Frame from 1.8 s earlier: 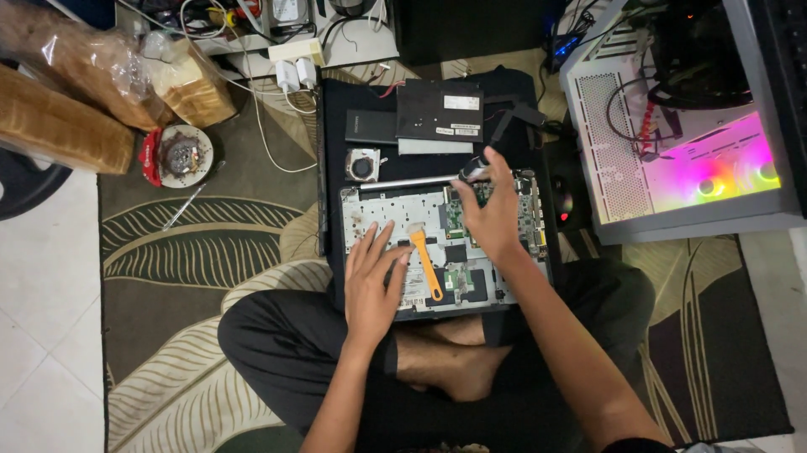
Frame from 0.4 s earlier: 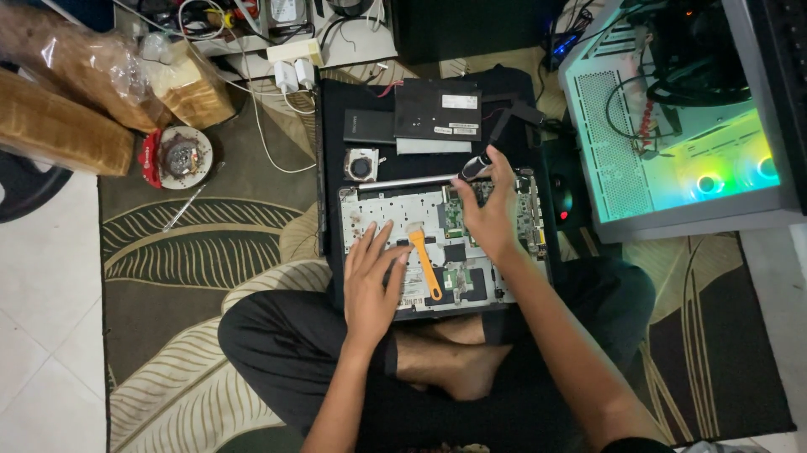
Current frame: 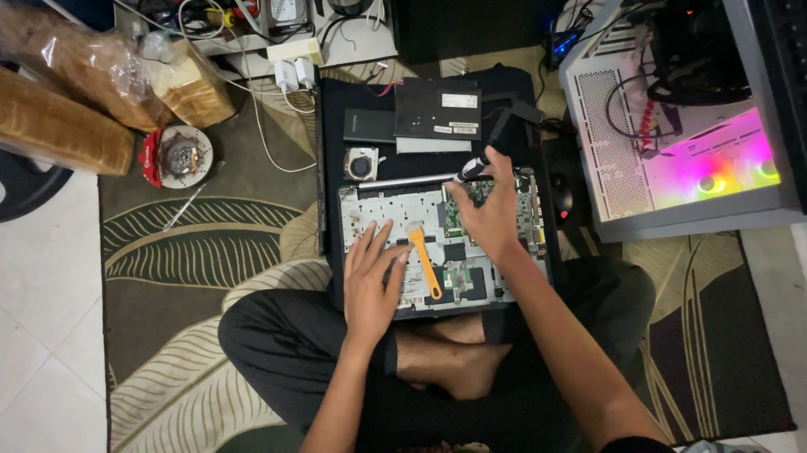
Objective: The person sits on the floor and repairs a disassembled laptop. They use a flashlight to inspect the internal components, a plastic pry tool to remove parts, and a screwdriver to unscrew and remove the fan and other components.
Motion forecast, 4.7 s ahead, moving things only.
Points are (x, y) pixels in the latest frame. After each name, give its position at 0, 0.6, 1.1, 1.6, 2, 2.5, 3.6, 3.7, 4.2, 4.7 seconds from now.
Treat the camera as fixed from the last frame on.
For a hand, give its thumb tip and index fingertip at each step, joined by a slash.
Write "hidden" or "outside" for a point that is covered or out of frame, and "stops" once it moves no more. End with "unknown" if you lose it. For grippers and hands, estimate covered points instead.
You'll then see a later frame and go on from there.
black and white screwdriver: (473, 169) (472, 167) (508, 155) (509, 150) (516, 152) (522, 149) (595, 172) (596, 172) (590, 173) (574, 175)
left hand: (405, 255)/(413, 247) (406, 256)/(412, 248) (400, 258)/(409, 246) (461, 187)/(454, 180) (448, 153)/(444, 154) (417, 114)/(417, 97) (466, 259)/(458, 224) stops
right hand: (450, 184)/(492, 147) (458, 183)/(490, 149) (487, 168)/(543, 133) (485, 160)/(542, 129) (492, 163)/(553, 134) (494, 160)/(554, 128) (570, 178)/(635, 164) (569, 177)/(636, 162) (563, 177)/(628, 164) (557, 183)/(599, 160)

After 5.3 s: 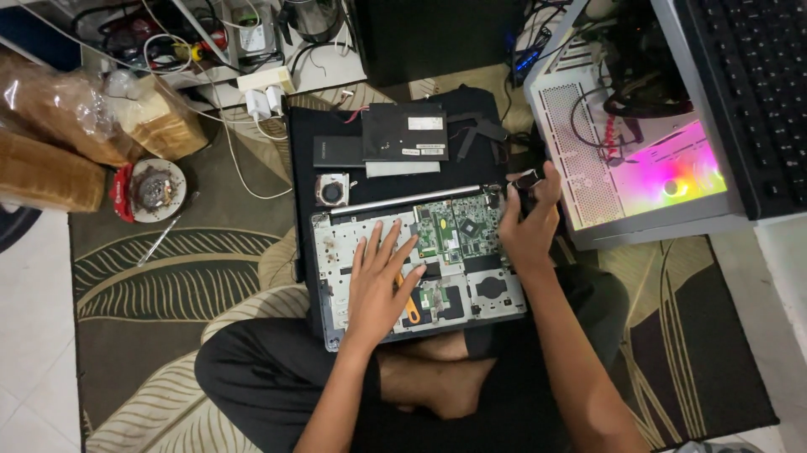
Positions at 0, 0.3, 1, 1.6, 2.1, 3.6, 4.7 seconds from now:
black and white screwdriver: (526, 180) (525, 181) (526, 182) (529, 179) (539, 180) (457, 255) (497, 253)
left hand: (426, 268)/(418, 237) (426, 266)/(418, 237) (424, 266)/(417, 238) (423, 266)/(418, 238) (424, 266)/(417, 238) (376, 147)/(372, 149) (423, 264)/(409, 234)
right hand: (511, 188)/(549, 165) (495, 187)/(541, 167) (498, 190)/(552, 167) (513, 185)/(558, 161) (512, 183)/(571, 166) (440, 274)/(479, 231) (491, 270)/(503, 235)

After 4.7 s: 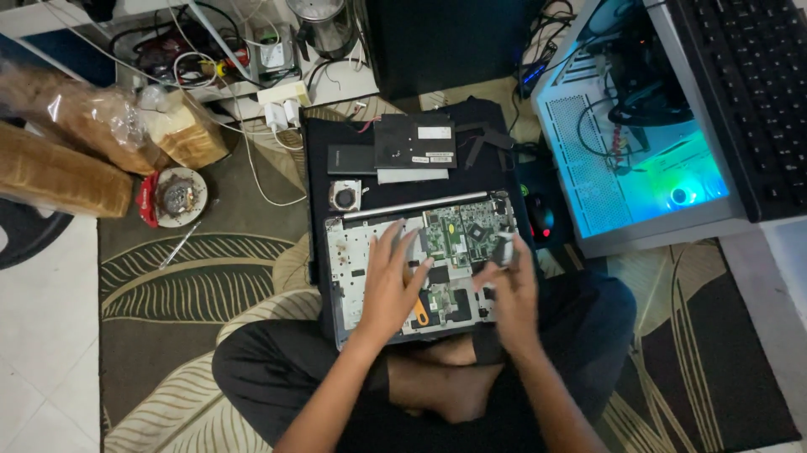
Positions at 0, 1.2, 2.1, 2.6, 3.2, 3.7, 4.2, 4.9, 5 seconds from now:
black and white screwdriver: (502, 252) (536, 280) (518, 265) (601, 156) (563, 149) (585, 158) (578, 173) (543, 182) (542, 184)
green laptop motherboard with black backing: (469, 233) (469, 233) (485, 229) (527, 138) (501, 148) stops
left hand: (430, 260)/(416, 232) (444, 273)/(429, 235) (449, 274)/(435, 234) (445, 269)/(432, 231) (445, 266)/(434, 235) (444, 264)/(441, 244) (444, 266)/(443, 250) stops
right hand: (496, 268)/(508, 235) (509, 279)/(526, 266) (534, 253)/(524, 251) (562, 144)/(563, 149) (526, 147)/(530, 156) (566, 149)/(562, 160) (563, 186)/(616, 146) (529, 191)/(563, 165) (527, 191)/(560, 164)

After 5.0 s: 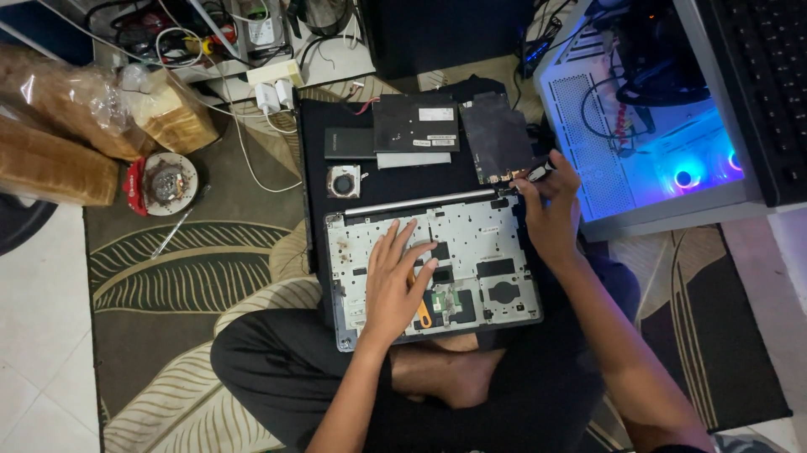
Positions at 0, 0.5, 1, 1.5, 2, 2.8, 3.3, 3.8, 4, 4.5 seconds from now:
black and white screwdriver: (538, 172) (531, 183) (530, 187) (536, 184) (537, 184) (537, 183) (543, 182) (546, 182) (557, 184) (536, 192)
right hand: (523, 180)/(558, 152) (513, 192)/(547, 166) (510, 194)/(530, 179) (512, 194)/(554, 174) (511, 195)/(563, 170) (514, 191)/(563, 170) (518, 189)/(569, 166) (526, 191)/(577, 167) (530, 189)/(592, 171) (509, 204)/(573, 176)

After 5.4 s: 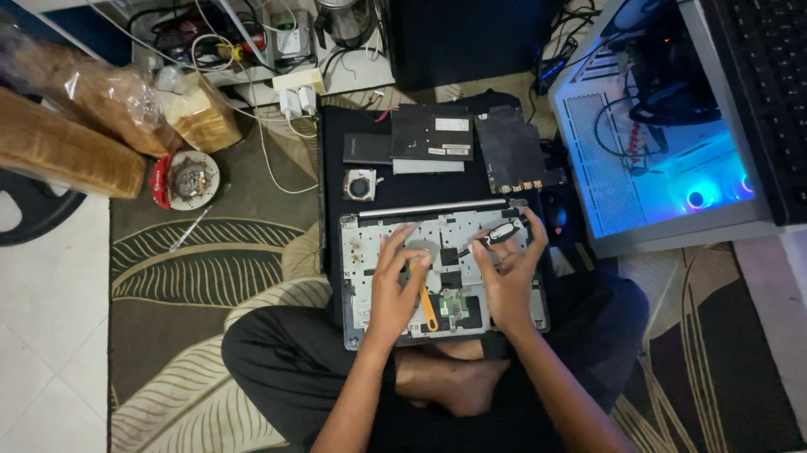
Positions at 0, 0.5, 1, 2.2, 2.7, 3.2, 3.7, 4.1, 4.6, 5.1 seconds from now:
black and white screwdriver: (499, 234) (487, 235) (487, 235) (342, 200) (342, 204) (337, 211) (333, 216) (332, 210) (332, 217) (337, 210)
left hand: (431, 259)/(432, 255) (400, 143)/(394, 150) (404, 130)/(394, 126) (418, 279)/(405, 246) stops
right hand: (476, 247)/(534, 207) (465, 247)/(513, 212) (465, 248)/(513, 212) (331, 217)/(341, 178) (335, 220)/(342, 185) (334, 228)/(333, 198) (331, 217)/(326, 190) (331, 225)/(329, 192) (321, 235)/(321, 196) (326, 228)/(333, 189)

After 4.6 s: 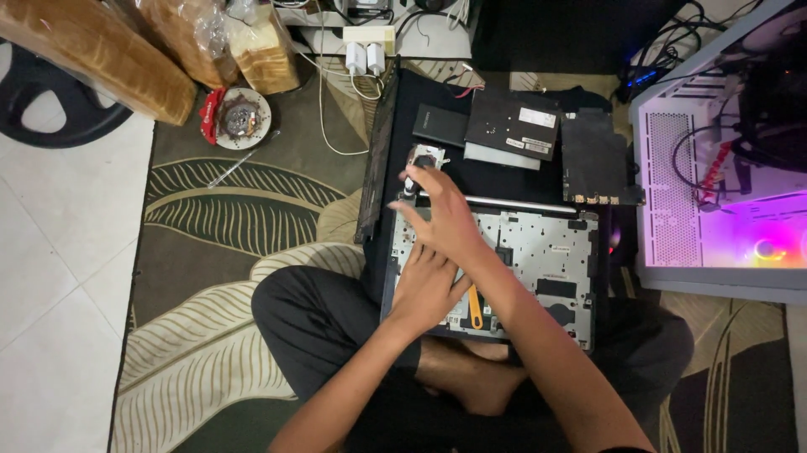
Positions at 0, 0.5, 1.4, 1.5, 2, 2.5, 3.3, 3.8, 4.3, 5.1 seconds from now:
black and white screwdriver: (410, 185) (418, 180) (421, 176) (421, 175) (418, 178) (434, 173) (424, 173) (427, 172) (424, 173) (432, 172)
right hand: (392, 201)/(407, 162) (400, 196)/(422, 157) (406, 192)/(425, 156) (413, 191)/(426, 154) (410, 196)/(422, 159) (418, 189)/(447, 152) (412, 189)/(430, 147) (413, 190)/(440, 150) (411, 189)/(435, 148) (419, 187)/(449, 148)

